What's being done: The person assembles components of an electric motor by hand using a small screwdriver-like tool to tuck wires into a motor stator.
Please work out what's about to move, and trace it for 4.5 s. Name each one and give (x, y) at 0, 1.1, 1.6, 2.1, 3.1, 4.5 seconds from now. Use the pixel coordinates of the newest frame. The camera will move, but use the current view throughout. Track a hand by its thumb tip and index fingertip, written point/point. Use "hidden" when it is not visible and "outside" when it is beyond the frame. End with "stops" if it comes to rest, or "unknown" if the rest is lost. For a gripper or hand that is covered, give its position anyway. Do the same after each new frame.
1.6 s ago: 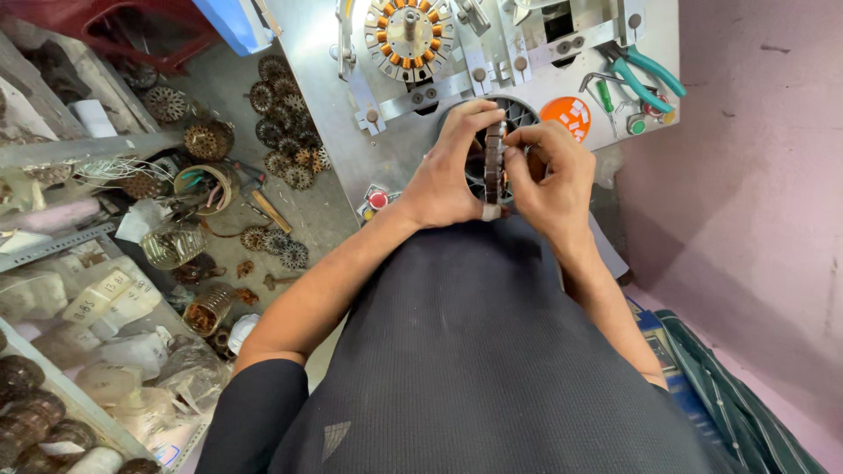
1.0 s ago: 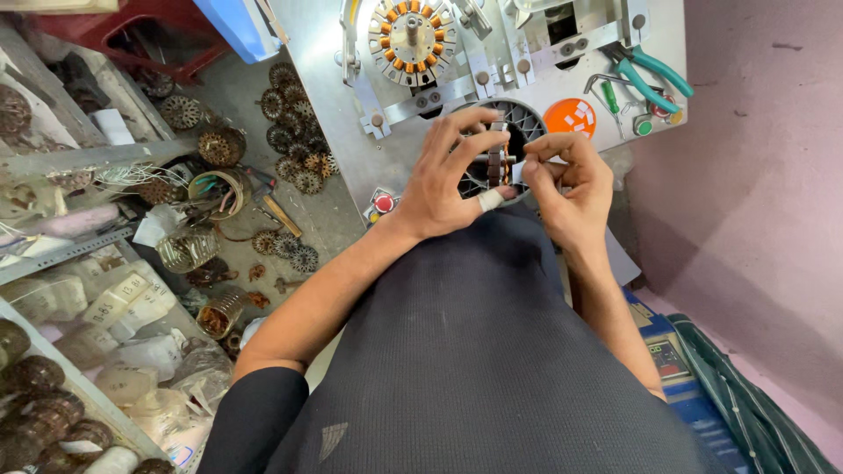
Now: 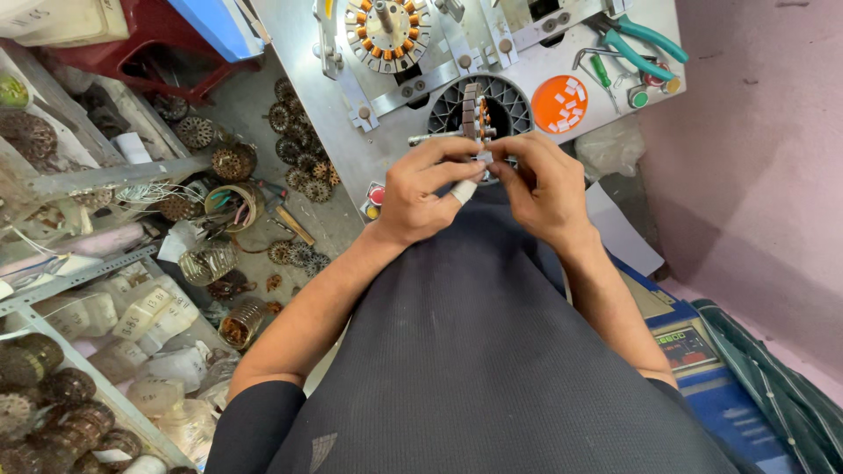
copper-wound motor stator with shaft: (473, 121) (473, 138) (476, 143) (470, 144) (459, 140) (479, 123)
left hand: (476, 177)/(479, 162) (470, 152)/(467, 139) (461, 147)/(467, 138) (459, 154)/(466, 143) (459, 152)/(457, 136) (486, 174)/(489, 152)
right hand: (496, 164)/(495, 146) (485, 139)/(491, 133) (495, 145)/(497, 138) (491, 152)/(488, 141) (528, 117)/(507, 108) (507, 175)/(504, 173)

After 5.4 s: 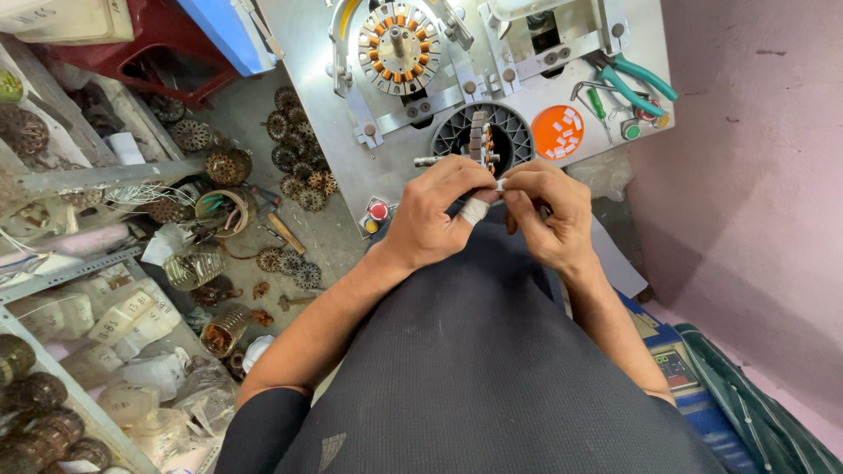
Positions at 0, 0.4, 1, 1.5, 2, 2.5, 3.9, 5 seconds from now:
copper-wound motor stator with shaft: (479, 142) (479, 142) (483, 169) (483, 158) (483, 161) (480, 166) (480, 149) (480, 149)
small white insulation paper piece: (501, 187) (486, 186) (490, 156) (495, 160) (491, 162) hidden hidden hidden
left hand: (490, 194)/(489, 184) (477, 191)/(475, 186) (506, 215)/(486, 120) (491, 199)/(478, 122) (468, 169)/(472, 160) (469, 170)/(471, 165) (481, 181)/(487, 151) (461, 210)/(474, 187)
right hand: (513, 189)/(509, 188) (495, 190)/(499, 179) (500, 161)/(501, 151) (497, 168)/(500, 156) (502, 165)/(502, 161) (496, 171)/(495, 162) (503, 189)/(506, 184) (493, 191)/(497, 178)

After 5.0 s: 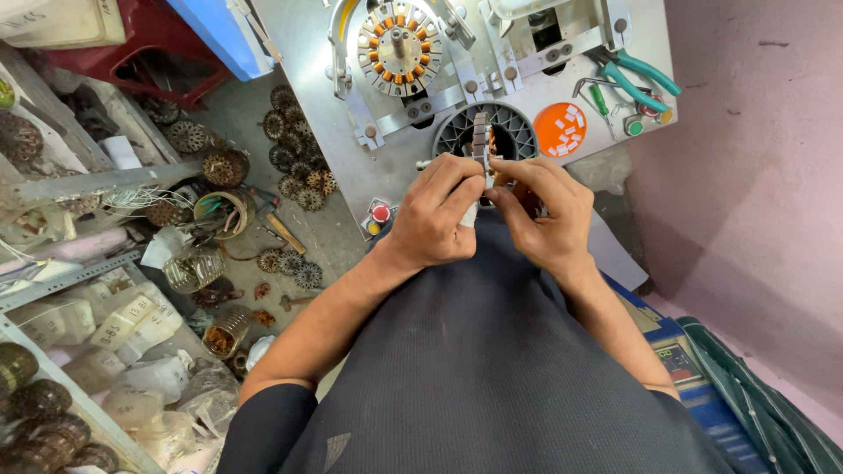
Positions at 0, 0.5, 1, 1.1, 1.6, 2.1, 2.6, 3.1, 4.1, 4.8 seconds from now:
copper-wound motor stator with shaft: (482, 147) (485, 164) (486, 171) (487, 172) (487, 163) (487, 161) (489, 161) (480, 160) stops
small white insulation paper piece: (487, 178) (496, 144) hidden hidden hidden (497, 161) (494, 158) hidden hidden hidden
left hand: (465, 207)/(478, 184) (502, 210)/(491, 116) (501, 201)/(495, 123) (500, 209)/(494, 128) (479, 173)/(473, 158) (472, 165)/(479, 154) (472, 163)/(478, 152) (464, 164)/(470, 153) stops
right hand: (497, 187)/(501, 174) (502, 149)/(505, 139) (503, 166)/(500, 157) (506, 163)/(507, 154) (502, 162)/(500, 155) (508, 164)/(508, 156) (503, 162)/(505, 157) (492, 163)/(496, 160) (495, 169)/(491, 162) (497, 168)/(496, 162)

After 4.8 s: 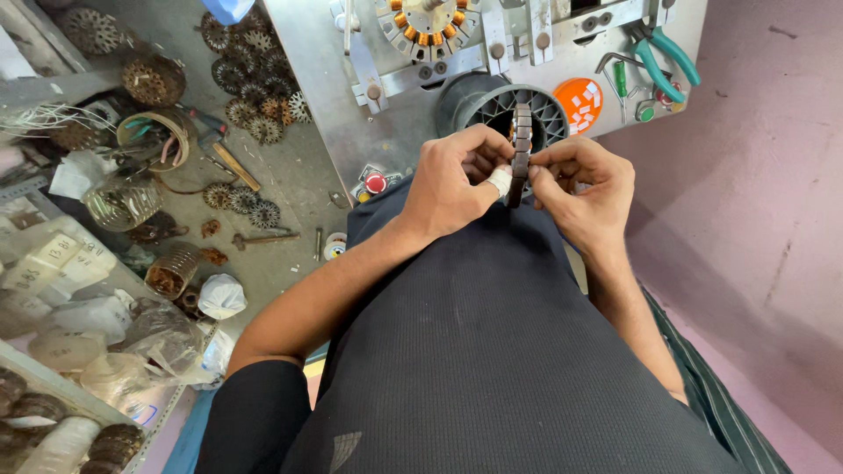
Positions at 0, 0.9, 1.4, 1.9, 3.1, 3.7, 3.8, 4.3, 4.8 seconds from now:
copper-wound motor stator with shaft: (520, 153) (539, 136) (539, 136) (539, 136) (540, 166) (538, 159) (536, 160) (529, 157) (528, 156)
small white insulation paper piece: hidden hidden (565, 204) (575, 187) (555, 152) (549, 164) (548, 163) hidden hidden
left hand: (505, 170)/(509, 158) (585, 253)/(594, 240) (554, 188)/(553, 173) (572, 198)/(571, 190) (551, 214)/(560, 116) (532, 178)/(526, 146) (529, 176)/(525, 153) (513, 165)/(521, 156) (518, 165)/(522, 156)
right hand: (538, 170)/(538, 164) (647, 150)/(565, 156) (573, 227)/(609, 205) (575, 183)/(585, 176) (562, 162)/(567, 154) (555, 177)/(561, 154) (558, 174)/(563, 152) (543, 169)/(550, 159) (543, 165)/(545, 158)

